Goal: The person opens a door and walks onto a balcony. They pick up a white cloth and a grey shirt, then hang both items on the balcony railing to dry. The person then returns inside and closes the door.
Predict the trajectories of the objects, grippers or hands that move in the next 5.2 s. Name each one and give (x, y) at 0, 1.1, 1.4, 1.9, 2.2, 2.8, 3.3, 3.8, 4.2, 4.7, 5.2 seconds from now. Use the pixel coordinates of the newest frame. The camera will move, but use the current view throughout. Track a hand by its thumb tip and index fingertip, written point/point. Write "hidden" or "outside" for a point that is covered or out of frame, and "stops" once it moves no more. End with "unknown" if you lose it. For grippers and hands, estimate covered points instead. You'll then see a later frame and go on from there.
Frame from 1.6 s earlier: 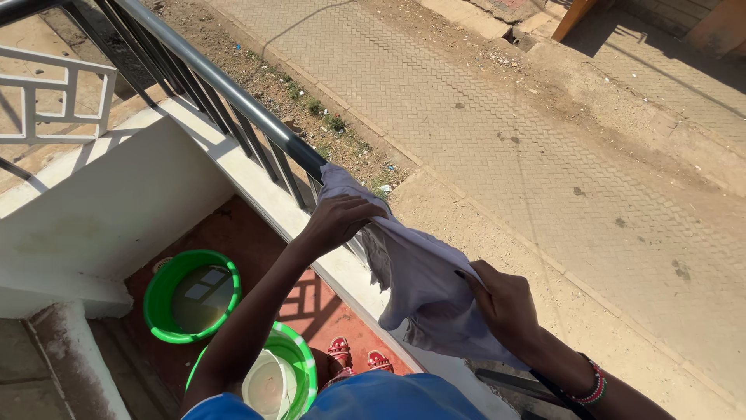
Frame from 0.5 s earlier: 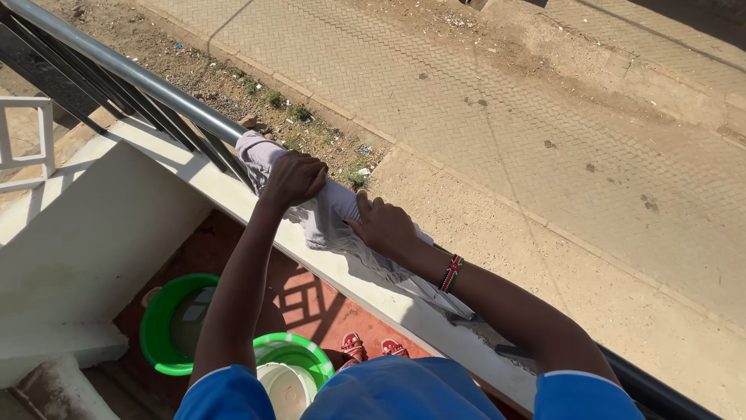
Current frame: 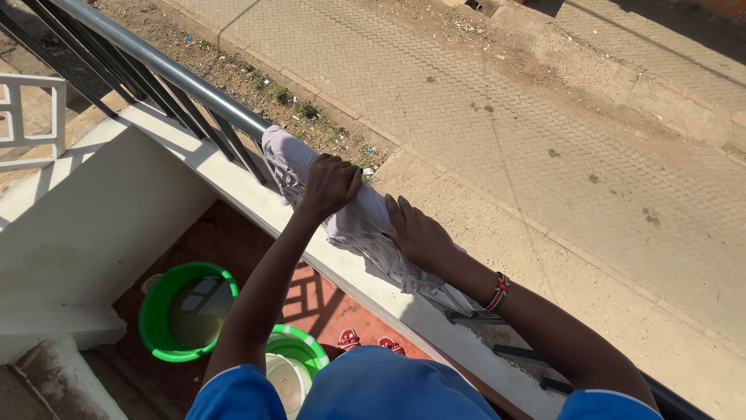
light grey shirt: (361, 222) (330, 209) (305, 192) (312, 194) (307, 189) (217, 135) (172, 98) (162, 90) (147, 81) (104, 54) (72, 37)
left hand: (359, 173)/(351, 182) (345, 175)/(342, 173) (317, 151)/(316, 151) (320, 155)/(319, 153) (313, 153)/(314, 149) (223, 102)/(225, 94) (182, 69)/(184, 60) (166, 60)/(168, 52) (148, 51)/(151, 42) (99, 18)/(100, 10) outside
right hand: (388, 237)/(392, 199) (347, 215)/(358, 177) (319, 188)/(331, 160) (324, 193)/(330, 157) (320, 191)/(326, 153) (228, 130)/(234, 96) (186, 95)/(191, 62) (173, 87)/(177, 54) (155, 76)/(159, 43) (104, 42)/(110, 15) (52, 3)/outside

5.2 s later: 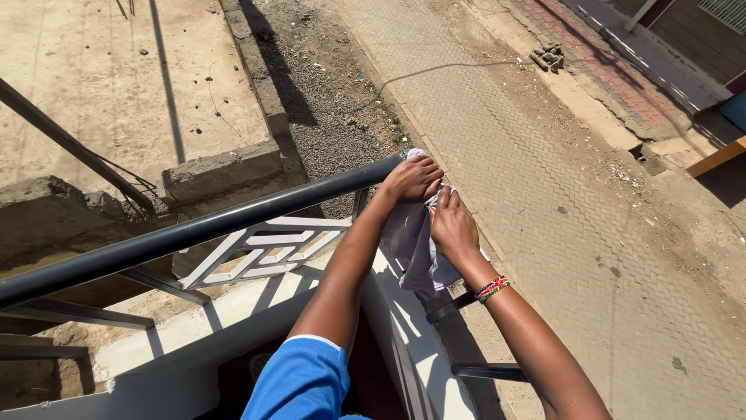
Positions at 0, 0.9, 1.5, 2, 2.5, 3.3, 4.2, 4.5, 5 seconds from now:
light grey shirt: (417, 233) (385, 193) (229, 251) (117, 291) (66, 312) (129, 289) (198, 394) (182, 255) (225, 246)
left hand: (438, 183)/(435, 175) (322, 192)/(316, 178) (158, 251)/(153, 222) (14, 300)/(9, 267) outside (19, 341)/(25, 322) (19, 397)/(19, 380) (40, 239)/(11, 213) (192, 226)/(177, 220)
right hand: (429, 207)/(448, 185) (336, 202)/(327, 171) (223, 233)/(196, 207) (124, 267)/(72, 249) (68, 290)/outside (211, 236)/(195, 229) (253, 271)/(236, 263) (220, 176)/(227, 151) (241, 227)/(243, 196)

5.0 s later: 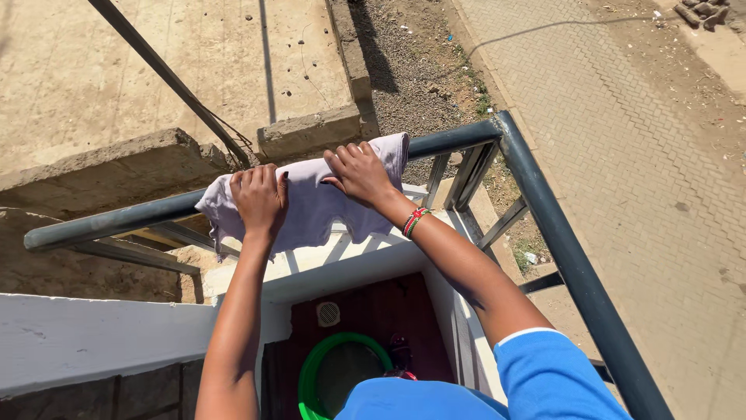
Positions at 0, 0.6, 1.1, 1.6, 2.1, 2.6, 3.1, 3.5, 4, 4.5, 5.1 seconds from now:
light grey shirt: (310, 196) (444, 170) (559, 284) outside outside outside outside outside outside outside hidden
left hand: (284, 174)/(273, 168) (448, 134)/(435, 134) (574, 253)/(586, 237) outside outside outside outside outside outside outside outside
right hand: (325, 181)/(329, 151) (499, 164)/(505, 135) (597, 342)/(602, 302) outside outside outside outside outside outside outside outside

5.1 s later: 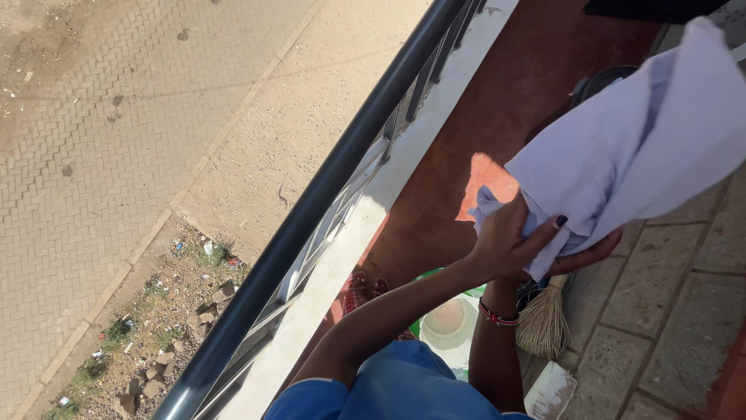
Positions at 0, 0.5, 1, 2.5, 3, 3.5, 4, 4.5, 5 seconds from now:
light grey shirt: (618, 157) (349, 293) (653, 152) (470, 131) outside (484, 69) outside (517, 20) outside
left hand: (539, 231)/(533, 210) (363, 267)/(375, 276) (580, 162)/(588, 140) (485, 115)/(478, 117) outside (495, 55)/(505, 63) outside (534, 17)/(533, 28) outside
right hand: (526, 243)/(532, 231) (360, 289)/(362, 291) (590, 154)/(626, 126) (490, 130)/(474, 126) outside (504, 71)/(493, 69) outside (533, 24)/(521, 25) outside

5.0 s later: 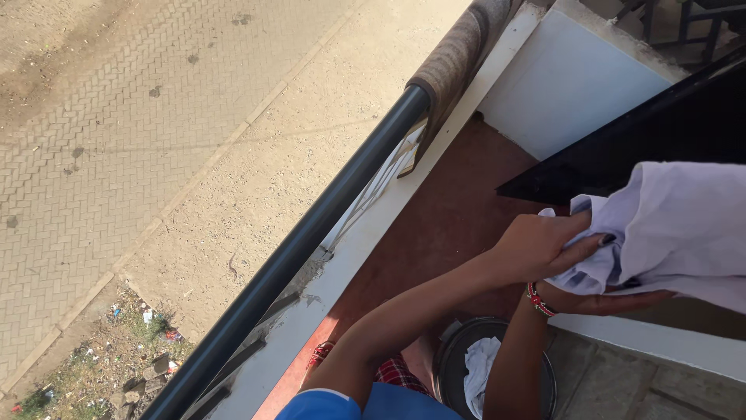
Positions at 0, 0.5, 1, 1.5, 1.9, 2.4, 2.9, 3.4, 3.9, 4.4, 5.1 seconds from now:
light grey shirt: (664, 233) (348, 310) (387, 286) (380, 326) (350, 363) (340, 416) outside (170, 380) (229, 367) (206, 378) (237, 358)
left hand: (579, 242)/(572, 231) (358, 320)/(357, 323) (372, 308)/(367, 316) (341, 339)/(339, 331) (351, 392)/(359, 367) (279, 415)/(292, 418) outside outside outside outside outside
right hand: (543, 257)/(563, 238) (367, 317)/(357, 308) (426, 289)/(423, 278) (427, 326)/(426, 316) (383, 360)/(386, 329) (402, 374)/(388, 352) (416, 363)/(401, 350) (277, 179)/(258, 173) (227, 293)/(233, 285) (231, 271)/(261, 269) (236, 306)/(244, 295)

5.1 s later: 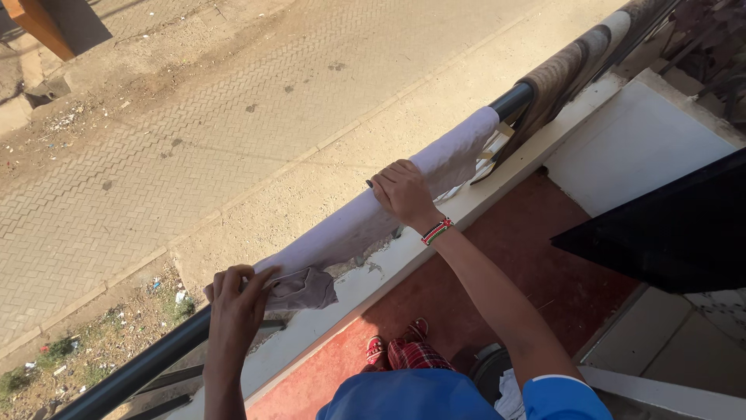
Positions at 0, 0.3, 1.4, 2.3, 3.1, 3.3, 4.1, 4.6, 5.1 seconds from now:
light grey shirt: (361, 222) (343, 234) (353, 263) (361, 264) (365, 266) (365, 262) (367, 268) stops
left hand: (275, 288)/(274, 266) (274, 327)/(263, 314) (308, 321)/(306, 315) (353, 278)/(333, 262) (398, 294)/(389, 263) (394, 280)/(380, 253) (465, 339)/(477, 314) (509, 370)/(531, 352) (525, 395)/(546, 384)
right hand: (372, 183)/(374, 183) (387, 171)/(387, 170) (424, 247)/(430, 241) (375, 236)/(380, 229) (406, 255)/(413, 247) (397, 263)/(406, 245) (467, 329)/(484, 315) (514, 361)/(532, 357) (529, 395)/(535, 409)

